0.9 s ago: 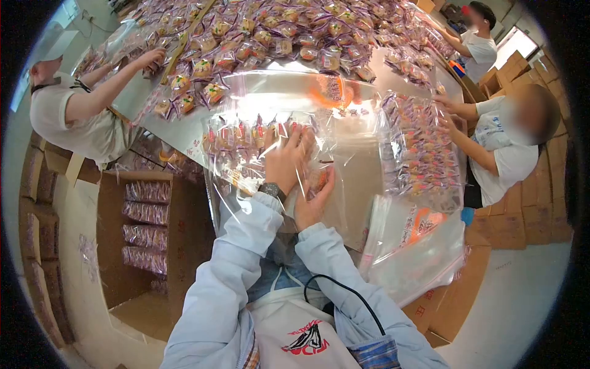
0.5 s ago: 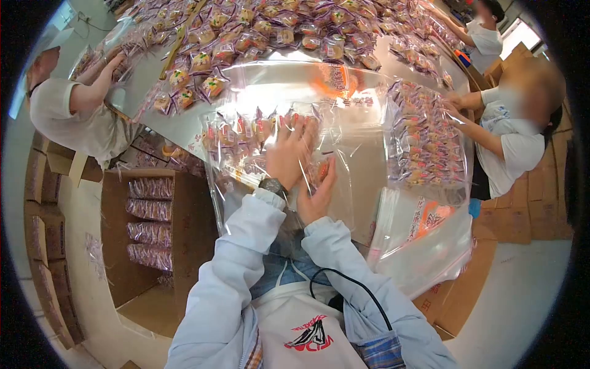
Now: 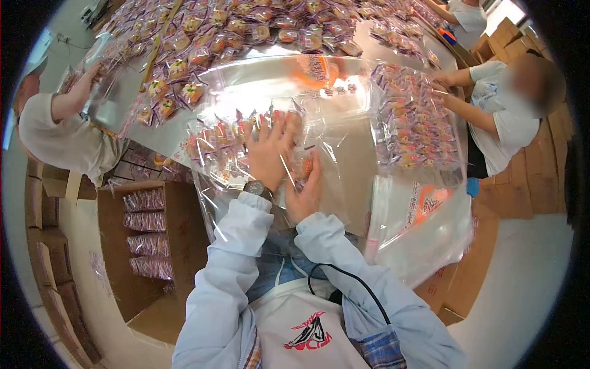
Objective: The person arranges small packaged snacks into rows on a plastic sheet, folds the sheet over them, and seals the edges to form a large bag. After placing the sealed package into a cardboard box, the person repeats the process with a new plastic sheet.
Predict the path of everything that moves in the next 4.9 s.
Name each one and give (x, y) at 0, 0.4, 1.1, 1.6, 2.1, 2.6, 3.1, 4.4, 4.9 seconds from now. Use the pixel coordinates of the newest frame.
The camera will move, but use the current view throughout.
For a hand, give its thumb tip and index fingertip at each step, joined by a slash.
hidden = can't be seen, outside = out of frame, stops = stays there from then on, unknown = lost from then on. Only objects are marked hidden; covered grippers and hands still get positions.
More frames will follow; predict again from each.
clear plastic bag: (263, 171) (264, 177) (261, 181) (262, 178) (265, 185) (261, 184) (254, 185) (247, 182) (247, 190)
row of purple-wrapped snacks: (242, 134) (241, 135) (239, 137) (242, 137) (245, 138) (243, 142) (246, 145) (239, 142) (238, 146)
purple-wrapped snack cake: (305, 166) (304, 160) (310, 150) (306, 144) (305, 131) (298, 128) (300, 133) stops
purple-wrapped snack cake: hidden hidden hidden hidden hidden hidden hidden (351, 50) (268, 306)
left hand: (289, 142)/(291, 116) (289, 142)/(292, 118) (290, 146)/(291, 123) (295, 147)/(294, 120) (308, 146)/(298, 123) (302, 139)/(297, 118) (295, 147)/(295, 126) (274, 181)/(269, 161) (241, 178)/(223, 156)
right hand: (290, 175)/(316, 151) (292, 165)/(317, 143) (299, 155)/(318, 142) (297, 146)/(309, 126) (333, 185)/(340, 174) (335, 203)/(334, 193) (355, 175)/(359, 132) (333, 59)/(357, 36) (280, 322)/(259, 293)

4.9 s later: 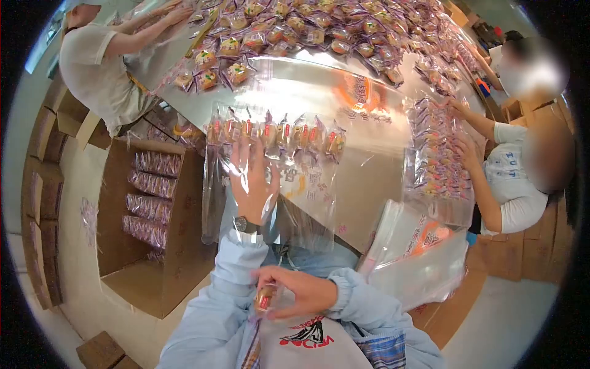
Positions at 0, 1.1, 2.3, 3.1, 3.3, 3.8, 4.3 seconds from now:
clear plastic bag: (272, 180) (269, 171) (267, 171) (268, 169) (268, 167) (271, 158) (275, 159)
purple-wrapped snack cake: (335, 142) (335, 142) (335, 142) (337, 134) (338, 134) (336, 129) (340, 127)
purple-wrapped snack cake: (266, 296) (306, 182) (292, 161) hidden hidden hidden hidden
left hand: (269, 167)/(260, 141) (273, 162)/(273, 133) (273, 154)/(279, 129) (276, 147)/(274, 128) (277, 145)/(276, 123) (274, 142)/(272, 122) (296, 145)/(302, 123)
right hand: (273, 314)/(260, 282) (283, 183)/(311, 171) (280, 164)/(295, 145) (294, 144)/(295, 124) (293, 142)/(295, 123) (293, 143)/(292, 124) (313, 142)/(321, 124)

